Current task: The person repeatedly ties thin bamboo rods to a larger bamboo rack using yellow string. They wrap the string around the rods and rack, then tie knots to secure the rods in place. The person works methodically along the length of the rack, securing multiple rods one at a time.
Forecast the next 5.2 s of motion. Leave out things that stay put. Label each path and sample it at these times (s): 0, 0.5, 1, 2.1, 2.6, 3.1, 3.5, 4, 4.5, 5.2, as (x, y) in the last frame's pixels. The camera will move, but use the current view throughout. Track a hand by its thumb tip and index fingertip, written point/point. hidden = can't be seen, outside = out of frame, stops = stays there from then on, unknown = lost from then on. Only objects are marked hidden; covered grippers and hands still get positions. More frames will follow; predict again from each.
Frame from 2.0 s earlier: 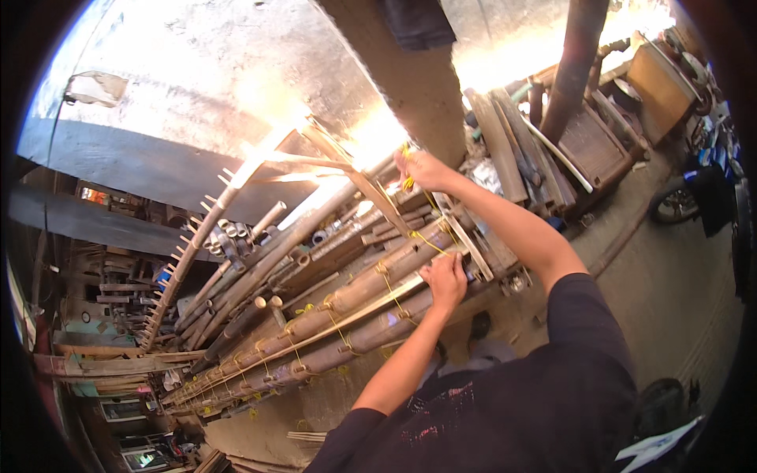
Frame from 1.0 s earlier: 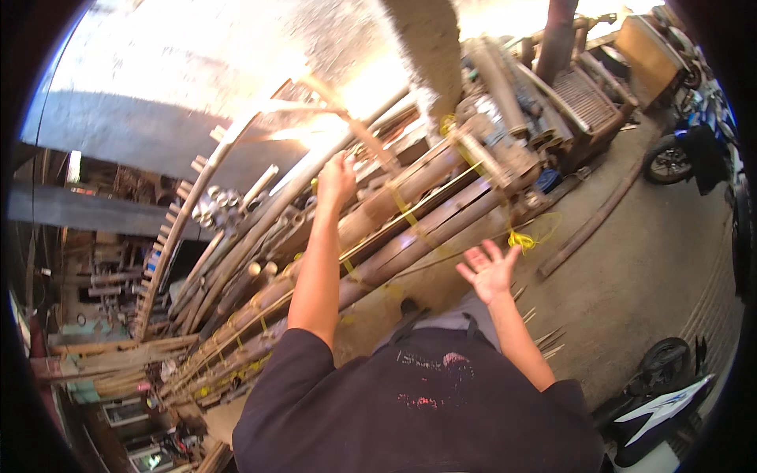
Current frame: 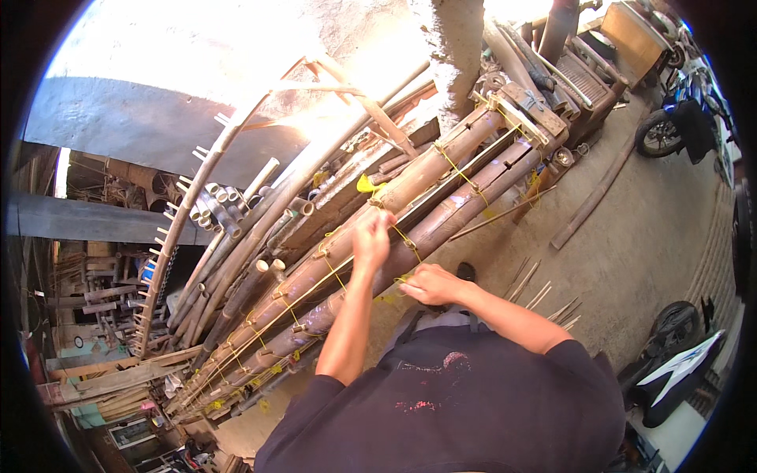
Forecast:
yellow string: (406, 240) (397, 218) stops
yellow string: (290, 310) (290, 310) (290, 310) (359, 267) (354, 307) (346, 267) (378, 232) stops
yellow string: (259, 336) (259, 336) (259, 336) (259, 336) (259, 336) (259, 336) (260, 342) (210, 324) (258, 340) (224, 359)
left hand: (383, 209)/(389, 211) (332, 210)/(331, 209) (341, 263)/(345, 258) (297, 302)/(299, 293) (297, 301)/(300, 296) (283, 255)/(286, 252) (267, 324)/(267, 317) (266, 325)/(269, 319) (249, 283)/(252, 279) (244, 341)/(247, 336)
right hand: (405, 290)/(420, 294) (365, 326)/(361, 320) (298, 246)/(315, 243) (293, 314)/(287, 317) (284, 337)/(299, 340) (311, 355)/(318, 352) (278, 343)/(274, 348) (232, 346)/(248, 351) (283, 371)/(290, 369) (220, 337)/(231, 330)

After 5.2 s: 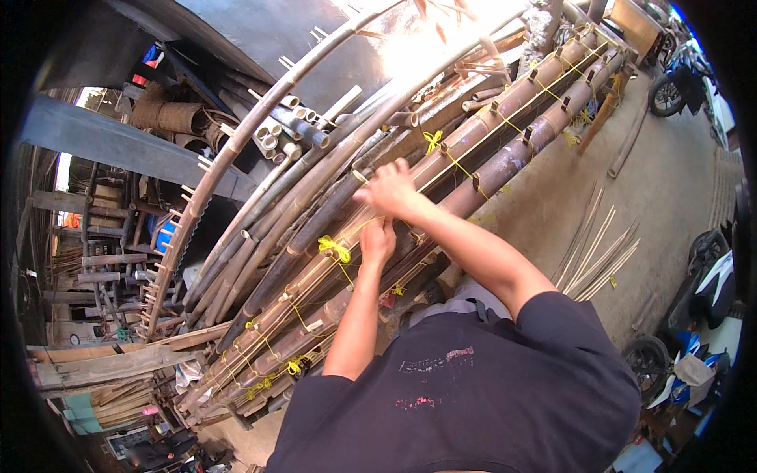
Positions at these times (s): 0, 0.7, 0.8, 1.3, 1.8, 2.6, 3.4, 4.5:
yellow string: (381, 218) (395, 226) (392, 230) (396, 222) stops
yellow string: (342, 267) (342, 267) (339, 270) (324, 281) (328, 293) (297, 323) (340, 276) (340, 276)
yellow string: (297, 313) (297, 313) (297, 313) (297, 313) (297, 313) (297, 313) (326, 314) (291, 323)
yellow string: hidden hidden hidden (261, 354) (261, 354) (261, 354) (261, 354) (277, 354)
left hand: (389, 213)/(389, 209) (367, 174)/(366, 176) (364, 181)/(364, 182) (345, 265)/(339, 258) (338, 259)/(339, 258) (294, 291)/(295, 287) (292, 301)/(298, 299) (277, 336)/(275, 329)
right hand: (358, 198)/(374, 192) (410, 285)/(417, 283) (403, 296)/(403, 289) (295, 273)/(301, 281) (349, 318)/(366, 317) (331, 337)/(325, 336) (306, 369)/(323, 368) (302, 363)/(303, 365)

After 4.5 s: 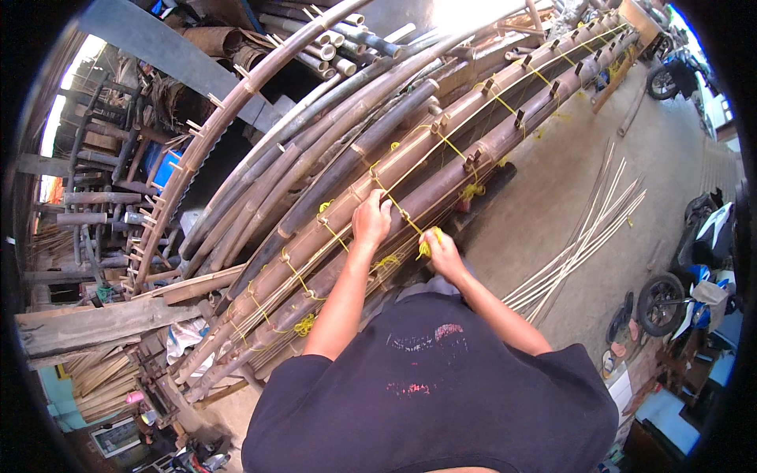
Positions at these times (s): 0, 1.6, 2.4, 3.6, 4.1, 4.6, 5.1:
yellow string: (402, 213) (417, 221) (399, 212) (448, 147) stops
yellow string: (335, 234) (335, 234) (335, 234) (332, 263) (387, 196) stops
yellow string: (298, 278) (298, 278) (298, 278) (298, 278) (339, 244) stops
yellow string: (260, 307) (260, 307) (260, 307) (260, 307) (260, 307) (309, 287) (299, 326)
left hand: (388, 200)/(382, 194) (386, 200)/(389, 200) (357, 162)/(356, 172) (342, 236)/(344, 233) (309, 183)/(313, 178) (309, 272)/(305, 264) (302, 270)/(306, 269)
right hand: (423, 235)/(417, 244) (425, 278)/(432, 277) (406, 306)/(411, 305) (324, 259)/(332, 267) (379, 273)/(376, 282) (320, 276)/(311, 283) (282, 304)/(300, 306)

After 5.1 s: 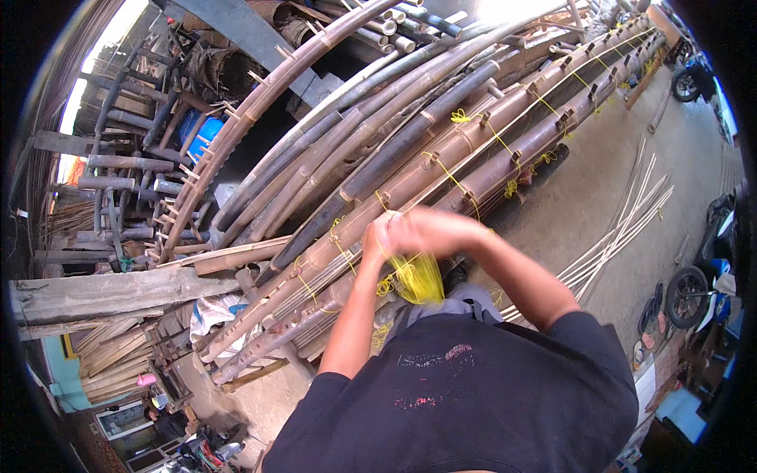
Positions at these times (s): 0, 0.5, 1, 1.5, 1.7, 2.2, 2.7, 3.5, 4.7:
yellow string: (412, 266) (403, 219) (402, 217) (402, 217) (402, 217) (402, 217) (402, 217) (402, 217) hidden
yellow string: (343, 252) (343, 252) (349, 271) (309, 272) (349, 271) (353, 252) (369, 254) (369, 254) hidden
yellow string: (307, 287) (307, 287) (307, 287) (307, 287) (307, 287) (307, 287) (264, 241) (312, 283) hidden
thin bamboo rod: (609, 246) (609, 246) (609, 246) (609, 246) (609, 246) (609, 246) (609, 246) (609, 246) (605, 287)
left hand: (398, 214)/(397, 216) (374, 157)/(375, 157) (361, 264)/(356, 257) (354, 254)/(356, 254) (344, 246)/(351, 247) (310, 210)/(310, 212) (322, 284)/(321, 276) (294, 226)/(300, 224) (535, 328)/(537, 321)
right hand: (389, 242)/(405, 247) (419, 275)/(430, 274) (370, 261)/(361, 266) (330, 283)/(341, 286) (355, 312)/(372, 312) (389, 284)/(373, 289) (251, 285)/(259, 288) (328, 337)/(340, 336) (555, 294)/(552, 295)

